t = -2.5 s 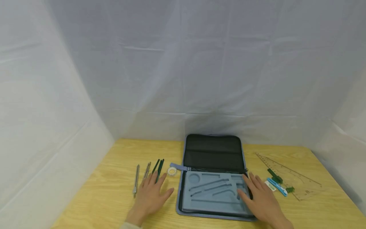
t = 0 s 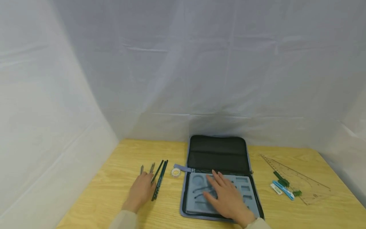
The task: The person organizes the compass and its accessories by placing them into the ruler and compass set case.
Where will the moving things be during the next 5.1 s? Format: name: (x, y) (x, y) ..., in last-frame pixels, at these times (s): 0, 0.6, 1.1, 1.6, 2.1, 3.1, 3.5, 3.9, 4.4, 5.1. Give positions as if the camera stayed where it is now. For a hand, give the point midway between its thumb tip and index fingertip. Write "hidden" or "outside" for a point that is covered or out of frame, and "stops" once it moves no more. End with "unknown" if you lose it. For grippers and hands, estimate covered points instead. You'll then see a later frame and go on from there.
dark green pencil: (154, 178) (154, 178) (155, 178) (155, 178) (170, 171) (213, 193) (221, 203) (223, 206) stops
left hand: (151, 178) (151, 177) (151, 175) (152, 173) (165, 172) (201, 191) (207, 199) (209, 200) (212, 199) (194, 200)

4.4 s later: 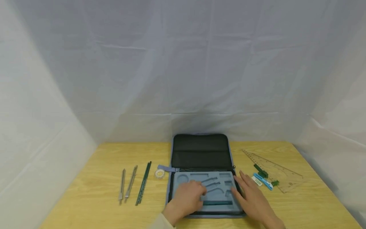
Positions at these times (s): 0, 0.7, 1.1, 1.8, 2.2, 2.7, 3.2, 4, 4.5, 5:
left hand: (196, 196) (179, 199) (177, 199) (178, 200) (178, 197) (166, 180) (152, 176) (137, 182) (136, 186) (136, 186)
right hand: (225, 180) (222, 203) (223, 202) (224, 203) (221, 198) (215, 184) (205, 182) (187, 183) (186, 185) (186, 186)

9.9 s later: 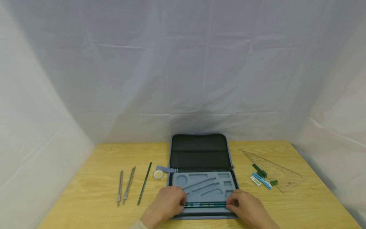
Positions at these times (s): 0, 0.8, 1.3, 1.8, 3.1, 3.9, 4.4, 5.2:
left hand: (178, 203) (179, 201) (179, 201) (178, 200) (173, 193) (145, 182) (137, 185) (138, 188)
right hand: (221, 205) (221, 201) (221, 201) (220, 201) (215, 189) (199, 179) (187, 181) (181, 184)

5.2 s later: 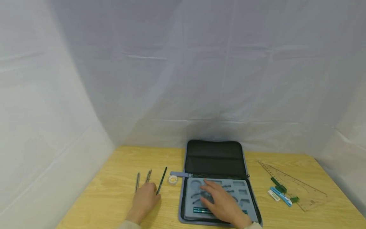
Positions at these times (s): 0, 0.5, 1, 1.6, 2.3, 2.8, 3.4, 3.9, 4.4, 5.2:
dark green pencil: (160, 186) (160, 187) (162, 186) (176, 182) (200, 192) (212, 202) (219, 212) (220, 211) (219, 210) (220, 215)
left hand: (154, 191) (153, 190) (154, 191) (169, 186) (187, 193) (196, 202) (200, 209) (198, 207) (193, 205) (192, 209)
right hand: (195, 191) (198, 193) (202, 191) (215, 184) (231, 185) (237, 188) (238, 192) (236, 198) (233, 208) (235, 213)

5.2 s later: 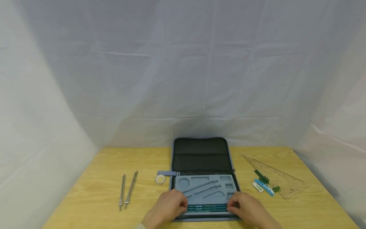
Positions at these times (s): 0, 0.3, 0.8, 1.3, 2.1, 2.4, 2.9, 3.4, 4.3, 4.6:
left hand: (180, 207) (180, 207) (179, 206) (181, 205) (180, 201) (175, 193) (161, 185) (145, 184) (126, 190) (125, 190)
right hand: (222, 207) (222, 207) (222, 206) (221, 206) (219, 198) (216, 189) (204, 185) (190, 185) (174, 191) (174, 192)

